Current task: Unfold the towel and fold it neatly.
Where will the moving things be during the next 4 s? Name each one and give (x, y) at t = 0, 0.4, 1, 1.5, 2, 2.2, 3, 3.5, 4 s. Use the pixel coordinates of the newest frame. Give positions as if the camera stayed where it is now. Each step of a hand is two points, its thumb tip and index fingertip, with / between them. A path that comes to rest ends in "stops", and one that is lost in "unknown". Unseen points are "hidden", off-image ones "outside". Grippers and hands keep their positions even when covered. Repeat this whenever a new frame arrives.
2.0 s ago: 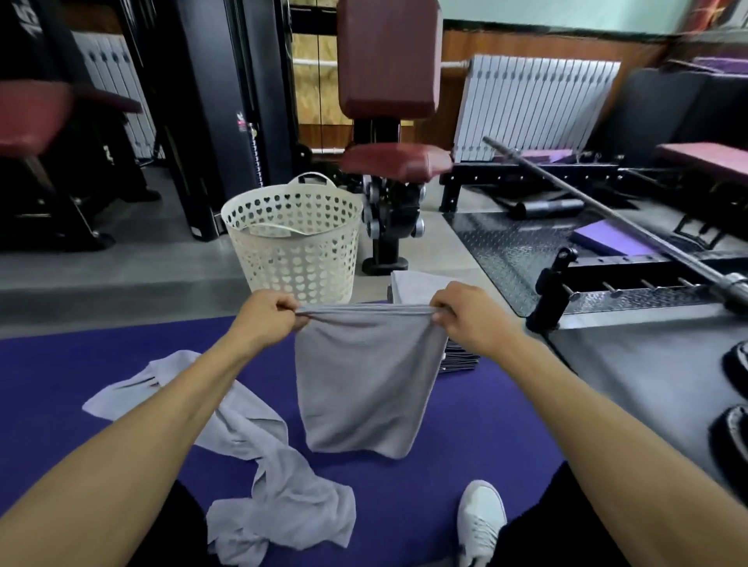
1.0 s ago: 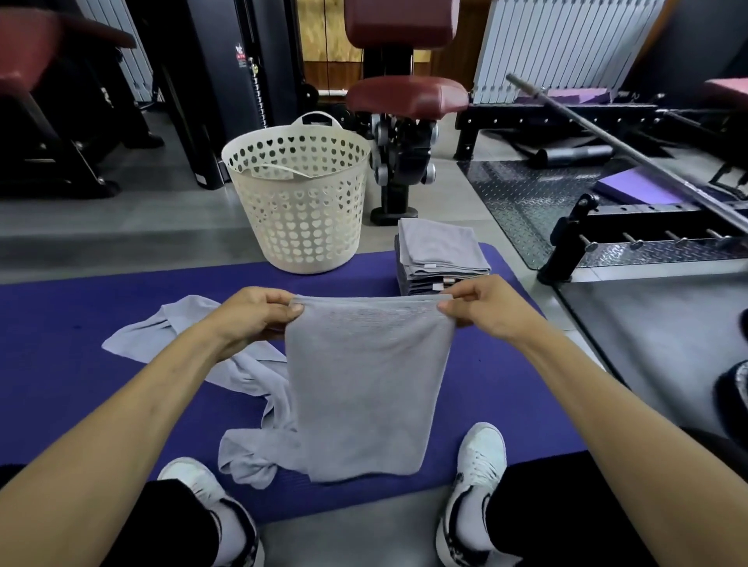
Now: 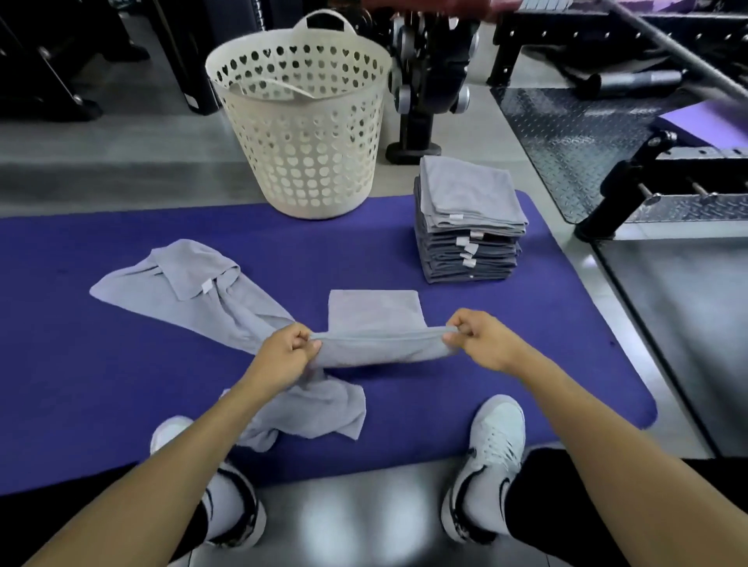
light grey towel: (378, 333) (380, 383) (378, 370) (378, 372) (382, 366) (395, 334) (485, 139) (471, 179) (473, 182)
left hand: (316, 342)/(308, 351) (323, 363)/(318, 372) (336, 325)/(332, 329) (351, 332)/(335, 329) (351, 338)/(351, 331) (365, 314)/(359, 316) (432, 112)/(446, 113) (421, 221)/(440, 205) (427, 225)/(437, 205)
right hand: (445, 335)/(451, 339) (436, 361)/(446, 367) (419, 329)/(421, 334) (410, 334)/(417, 335) (419, 337)/(418, 332) (437, 320)/(443, 321) (543, 128)/(535, 128) (514, 222)/(508, 212) (522, 257)/(500, 221)

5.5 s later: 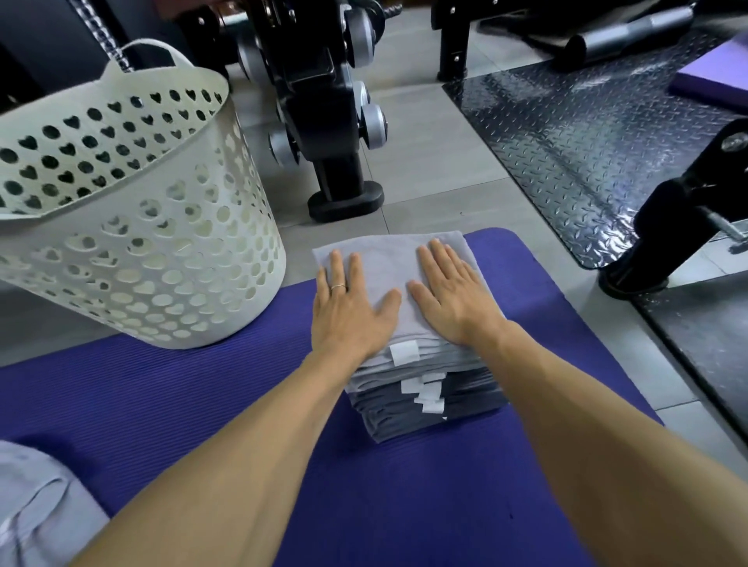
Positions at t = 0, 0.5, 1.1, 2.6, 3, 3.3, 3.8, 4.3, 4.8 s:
light grey towel with white tag: (41, 503) (41, 503) (41, 503) outside outside outside outside outside outside
left hand: (392, 289)/(350, 252) (326, 319)/(323, 282) outside outside outside outside outside outside unknown
right hand: (413, 281)/(425, 246) (416, 314)/(415, 298) outside outside outside outside outside outside outside

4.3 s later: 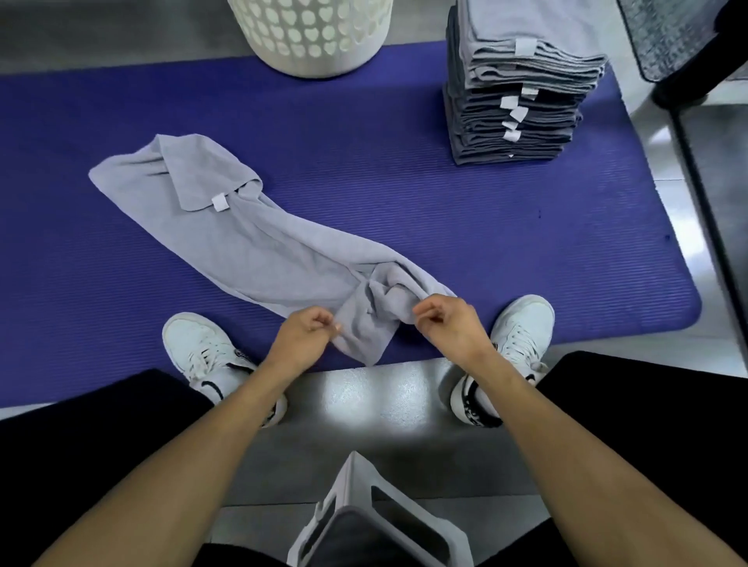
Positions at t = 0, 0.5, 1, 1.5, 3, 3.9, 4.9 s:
light grey towel with white tag: (292, 251) (273, 245) (291, 269) (230, 241) (325, 206) (295, 205) (302, 168)
left hand: (338, 326)/(336, 330) (294, 312)/(308, 306) (286, 284)/(281, 281) (290, 273)/(280, 261) (352, 213)/(377, 237) (315, 212)/(326, 214) (270, 104)/(276, 110)
right hand: (422, 320)/(414, 316) (341, 305)/(337, 272) (349, 307)/(347, 316) (288, 216)/(302, 214) (454, 88)/(465, 112) (449, 105)/(467, 111) outside

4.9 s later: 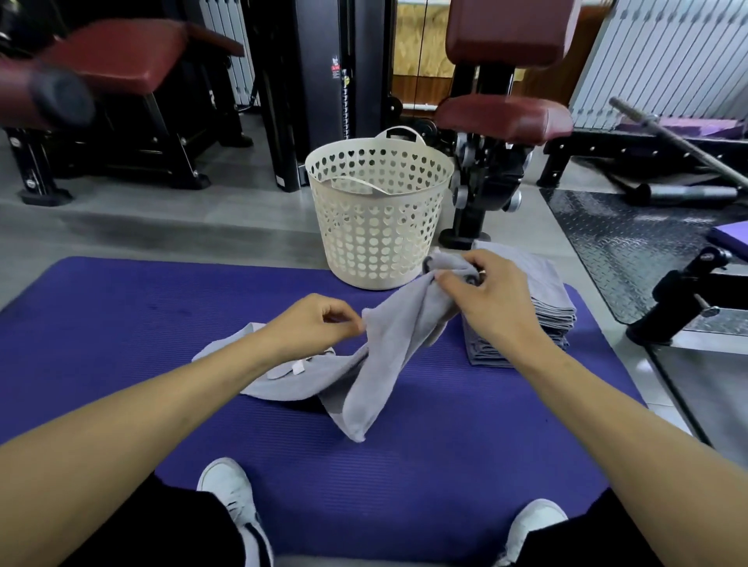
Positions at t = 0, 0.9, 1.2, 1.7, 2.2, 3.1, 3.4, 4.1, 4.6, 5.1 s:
light grey towel with white tag: (362, 357) (387, 340) (388, 334) (392, 342) (400, 359) (408, 370) (387, 360) (387, 363) (379, 367) (374, 335)
left hand: (365, 329)/(366, 331) (405, 261)/(406, 265) (412, 247)/(417, 259) (418, 279)/(423, 269) (409, 278)/(415, 278) (402, 358)/(402, 364) (424, 303)/(431, 309) (371, 330)/(360, 335) (368, 323)/(365, 323) (335, 222)/(335, 225)
right hand: (442, 272)/(446, 278) (443, 272)/(452, 270) (455, 255)/(428, 251) (439, 269)/(451, 247) (450, 277)/(444, 281) (497, 280)/(490, 284) (436, 316)/(440, 294) (465, 312)/(479, 321) (482, 320)/(474, 320) (510, 201)/(516, 216)

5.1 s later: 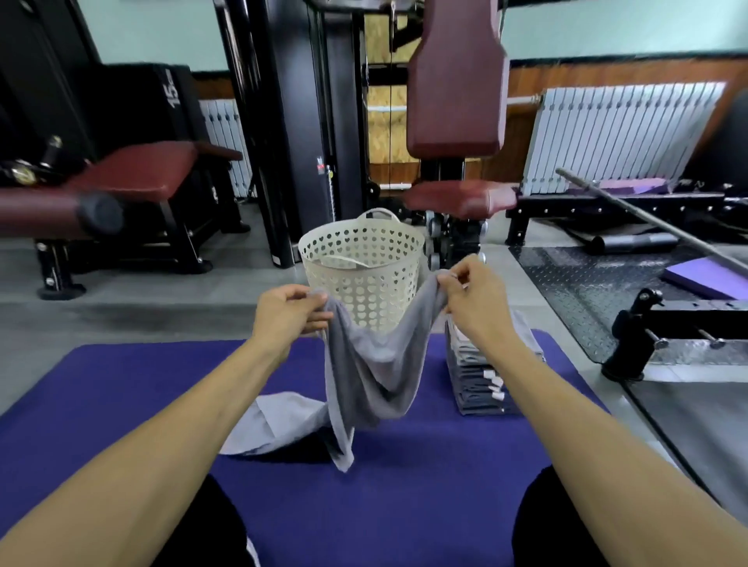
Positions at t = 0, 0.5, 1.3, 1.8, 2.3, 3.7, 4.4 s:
light grey towel with white tag: (356, 380) (330, 269) (360, 192) (347, 147) (350, 218) (372, 446) (371, 455)
left hand: (322, 297)/(323, 299) outside outside outside (262, 40)/(266, 40) (322, 394)/(322, 392) (322, 399)/(317, 399)
right hand: (444, 272)/(450, 282) outside outside outside (429, 33)/(434, 52) (375, 382)/(378, 389) (368, 398)/(367, 402)

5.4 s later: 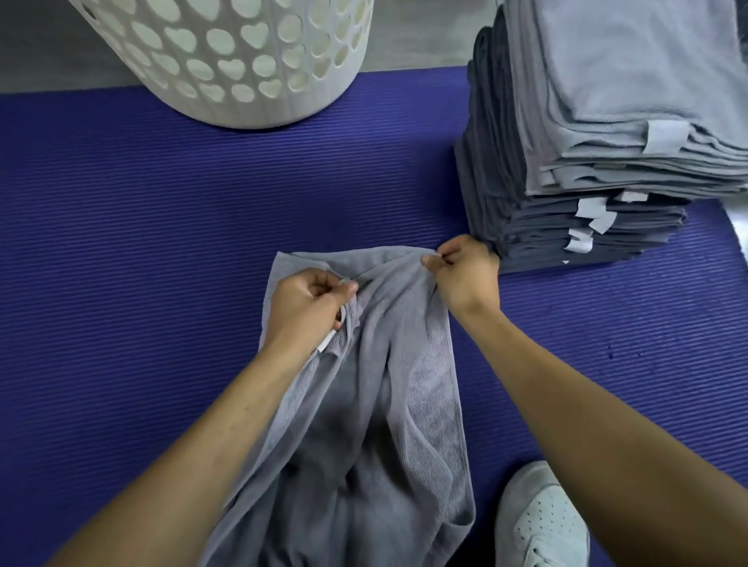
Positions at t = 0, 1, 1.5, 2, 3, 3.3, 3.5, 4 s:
light grey towel with white tag: (362, 415) (280, 503) outside (141, 393) (296, 561) (296, 561) (296, 561) (284, 502)

